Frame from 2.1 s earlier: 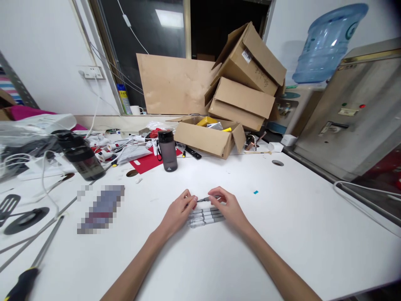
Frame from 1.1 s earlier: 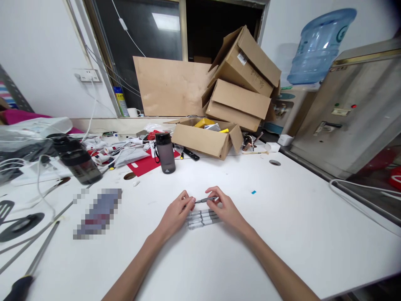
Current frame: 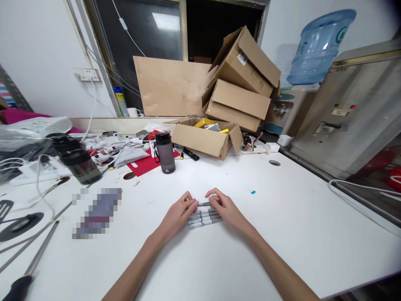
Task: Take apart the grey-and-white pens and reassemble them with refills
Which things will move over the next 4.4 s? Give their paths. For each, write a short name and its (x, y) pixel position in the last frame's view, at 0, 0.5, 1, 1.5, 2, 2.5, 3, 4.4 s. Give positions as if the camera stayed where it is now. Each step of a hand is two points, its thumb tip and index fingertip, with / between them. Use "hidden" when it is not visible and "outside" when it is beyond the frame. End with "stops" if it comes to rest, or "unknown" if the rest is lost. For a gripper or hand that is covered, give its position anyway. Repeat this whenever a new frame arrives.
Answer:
grey-and-white pen: (202, 204) (202, 203) (201, 198) (197, 204) (191, 220) (220, 195) (228, 194) (231, 191)
left hand: (197, 201)/(194, 216) (198, 201)/(195, 214) (198, 199)/(198, 203) (194, 196)/(195, 199) (202, 206)/(199, 212) (187, 189)/(190, 206) (182, 188)/(185, 203) (184, 190)/(187, 206)
right hand: (210, 198)/(207, 200) (210, 196)/(206, 202) (215, 191)/(211, 196) (205, 206)/(201, 209) (205, 200)/(201, 200) (230, 178)/(226, 181) (238, 178)/(239, 183) (244, 176)/(244, 179)

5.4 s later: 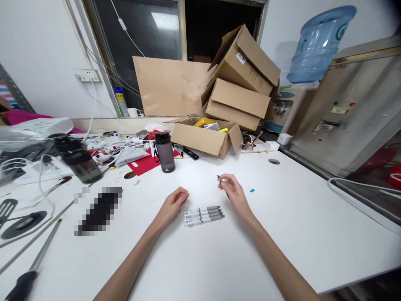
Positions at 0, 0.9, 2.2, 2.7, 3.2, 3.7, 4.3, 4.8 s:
grey-and-white pen: (224, 181) (200, 191) (201, 206) (202, 207) (203, 206) (199, 184) (200, 181) (199, 180)
bunch of grey-and-white pens: (204, 216) (204, 216) (204, 216) (203, 216) (204, 215) (199, 190) (201, 186) (199, 186)
left hand: (187, 194)/(188, 198) (188, 193)/(187, 195) (188, 202)/(189, 209) (192, 198)/(194, 194) (190, 196)/(193, 191) (188, 175)/(192, 173) (193, 176)/(196, 174) (185, 181)/(188, 177)
right hand: (222, 183)/(222, 180) (215, 189)/(213, 191) (214, 199)/(211, 203) (211, 195)/(206, 198) (210, 191)/(206, 192) (208, 170)/(205, 170) (205, 169)/(201, 172) (214, 172)/(211, 170)

